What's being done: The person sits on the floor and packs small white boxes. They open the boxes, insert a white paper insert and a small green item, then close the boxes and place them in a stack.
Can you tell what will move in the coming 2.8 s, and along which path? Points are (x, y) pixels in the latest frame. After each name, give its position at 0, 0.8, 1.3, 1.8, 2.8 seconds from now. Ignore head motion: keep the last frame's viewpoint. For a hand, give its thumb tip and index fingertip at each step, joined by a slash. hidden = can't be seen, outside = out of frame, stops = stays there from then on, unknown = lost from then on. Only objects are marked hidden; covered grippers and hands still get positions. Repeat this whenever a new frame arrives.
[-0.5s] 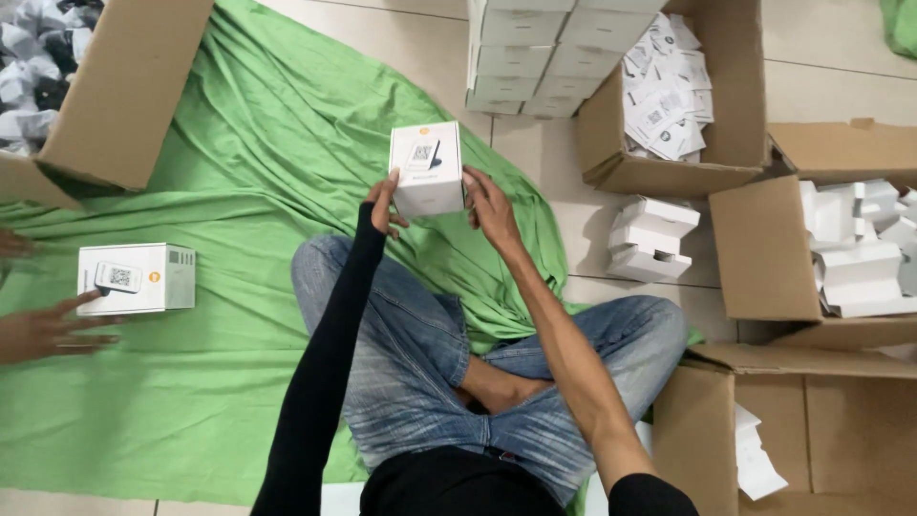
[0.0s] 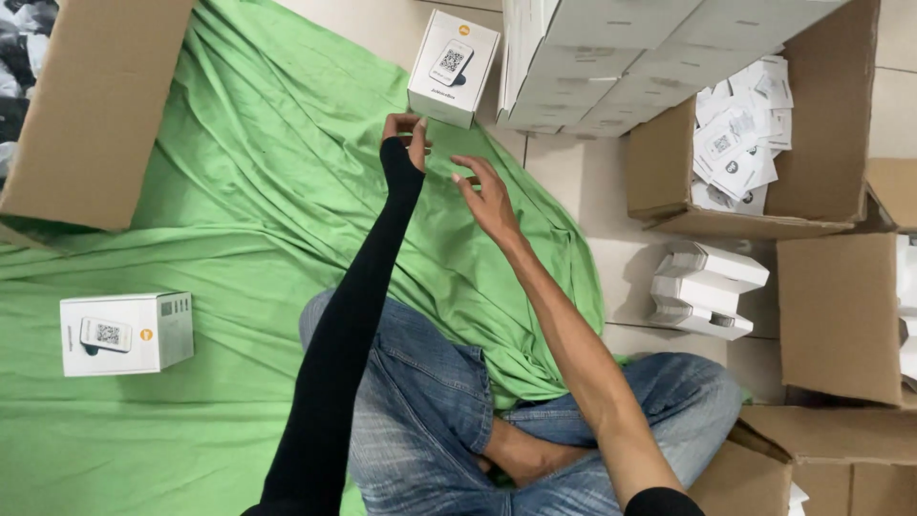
small white product box: (453, 67) (468, 2) stops
small white product box: (126, 334) (126, 334) (109, 344) (146, 346) (523, 296)
left hand: (424, 123)/(418, 116) (419, 178)/(413, 150) (71, 347)/(6, 351) (120, 375)/(109, 354) (513, 327)/(511, 320)
right hand: (455, 176)/(454, 156) (439, 207)/(433, 188) (157, 408)/(136, 362) (182, 360)/(186, 306) (557, 335)/(561, 307)

